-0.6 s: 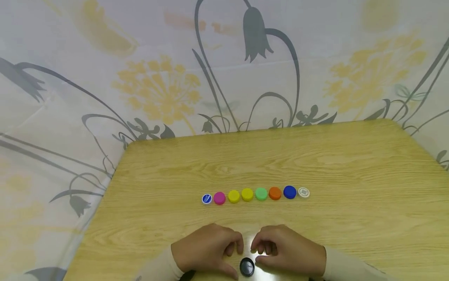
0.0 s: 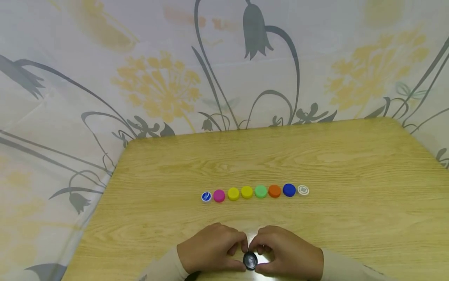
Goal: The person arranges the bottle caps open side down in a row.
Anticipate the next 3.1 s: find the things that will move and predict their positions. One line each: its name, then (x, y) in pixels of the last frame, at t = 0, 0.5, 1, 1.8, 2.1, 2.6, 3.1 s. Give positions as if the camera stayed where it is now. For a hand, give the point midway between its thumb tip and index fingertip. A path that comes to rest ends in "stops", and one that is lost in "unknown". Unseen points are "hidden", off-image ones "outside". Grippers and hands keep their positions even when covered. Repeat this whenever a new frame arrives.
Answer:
black bottle cap: (250, 261) (250, 251) (251, 231) (254, 220) (275, 204) (306, 186) (316, 185)
left hand: (247, 259) (247, 251) (250, 230) (254, 219) (274, 205) (304, 187) (316, 185)
right hand: (252, 260) (251, 253) (253, 233) (258, 219) (276, 202) (306, 189) (314, 187)

